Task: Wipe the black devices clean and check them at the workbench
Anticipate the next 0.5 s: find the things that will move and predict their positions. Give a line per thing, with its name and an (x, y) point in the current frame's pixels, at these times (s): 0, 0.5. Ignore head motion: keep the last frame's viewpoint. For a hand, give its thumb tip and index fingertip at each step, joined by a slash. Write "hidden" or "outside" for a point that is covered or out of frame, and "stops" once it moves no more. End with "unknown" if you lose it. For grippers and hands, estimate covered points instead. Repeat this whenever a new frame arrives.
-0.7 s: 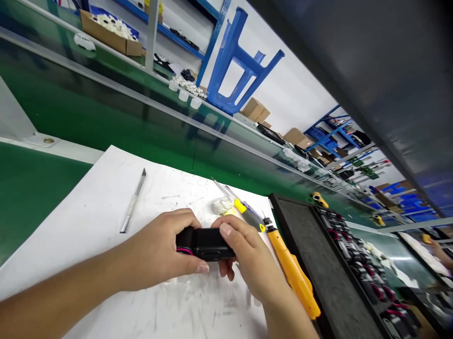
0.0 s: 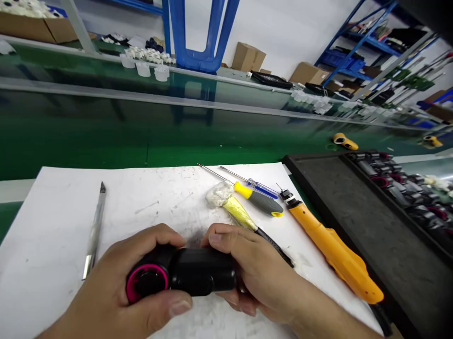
left hand: (183, 286)/(177, 248) (195, 293)/(183, 248)

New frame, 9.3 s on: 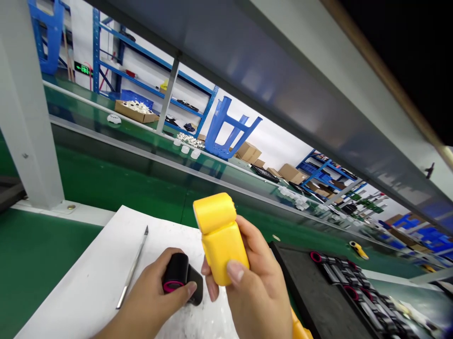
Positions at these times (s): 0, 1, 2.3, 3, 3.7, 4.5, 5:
black device with pink ring: (183, 280) (182, 279) (189, 279) (191, 288) (203, 275) (177, 274) (179, 280)
yellow device: (222, 237) (186, 191) stops
left hand: (194, 279)/(186, 266) (189, 284)/(188, 269) (193, 279)/(174, 250) (196, 276)/(178, 260) (205, 293)/(196, 262) (189, 270)/(182, 283) (188, 284)/(184, 289)
right hand: (234, 252)/(226, 220) (200, 227)/(204, 220) (197, 299)/(201, 261) (193, 307)/(186, 283) (217, 273)/(196, 266) (213, 278)/(201, 287) (209, 284)/(199, 298)

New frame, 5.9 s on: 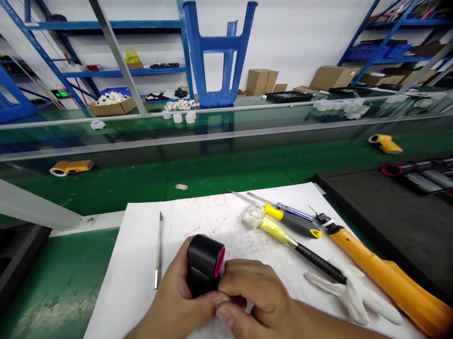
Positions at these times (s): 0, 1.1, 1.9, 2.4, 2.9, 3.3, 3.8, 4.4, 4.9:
black device with pink ring: (205, 267) (210, 239) (218, 273) (209, 260) (213, 272) (211, 269) (215, 269) (220, 275) (221, 276)
left hand: (231, 291)/(213, 257) (209, 253)/(209, 223) (213, 274)/(200, 241) (206, 269)/(193, 247) (212, 284)/(207, 257) (197, 259)/(201, 242) (211, 270)/(204, 247) (221, 288)/(215, 259) (220, 287)/(216, 264)
right hand: (221, 309)/(232, 320) (219, 273)/(222, 234) (231, 259)/(230, 238) (236, 268)/(228, 237) (221, 278)/(227, 247) (232, 284)/(225, 250) (243, 263)/(229, 244) (247, 263)/(236, 241) (247, 281)/(237, 246)

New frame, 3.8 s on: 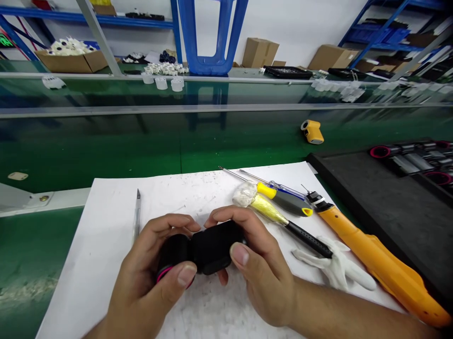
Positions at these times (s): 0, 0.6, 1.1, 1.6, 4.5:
black device with pink ring: (199, 252) (205, 259) (206, 260) (210, 268) (217, 265)
cloth-wrapped hammer with yellow and black handle: (286, 223) (286, 223) (286, 223) (286, 223) (327, 301)
left hand: (193, 255)/(187, 227) (206, 271)/(199, 241) (205, 270)/(201, 246) (195, 275)/(198, 255) (223, 292)/(206, 261)
right hand: (234, 244)/(217, 223) (237, 243)/(226, 220) (237, 263)/(228, 225) (236, 278)/(223, 235) (305, 290)/(302, 301)

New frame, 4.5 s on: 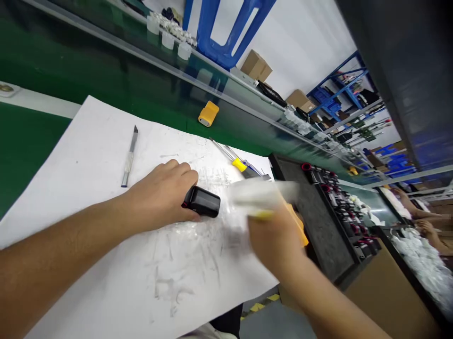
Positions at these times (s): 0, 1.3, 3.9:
black device with pink ring: (198, 201) (202, 185) (194, 204)
cloth-wrapped hammer with yellow and black handle: (265, 213) (262, 187) (246, 228)
left hand: (199, 217)/(189, 197) (203, 190)/(197, 173) (194, 219)/(191, 202)
right hand: (254, 212)/(252, 216) (204, 190)/(206, 172) (256, 220)/(255, 235)

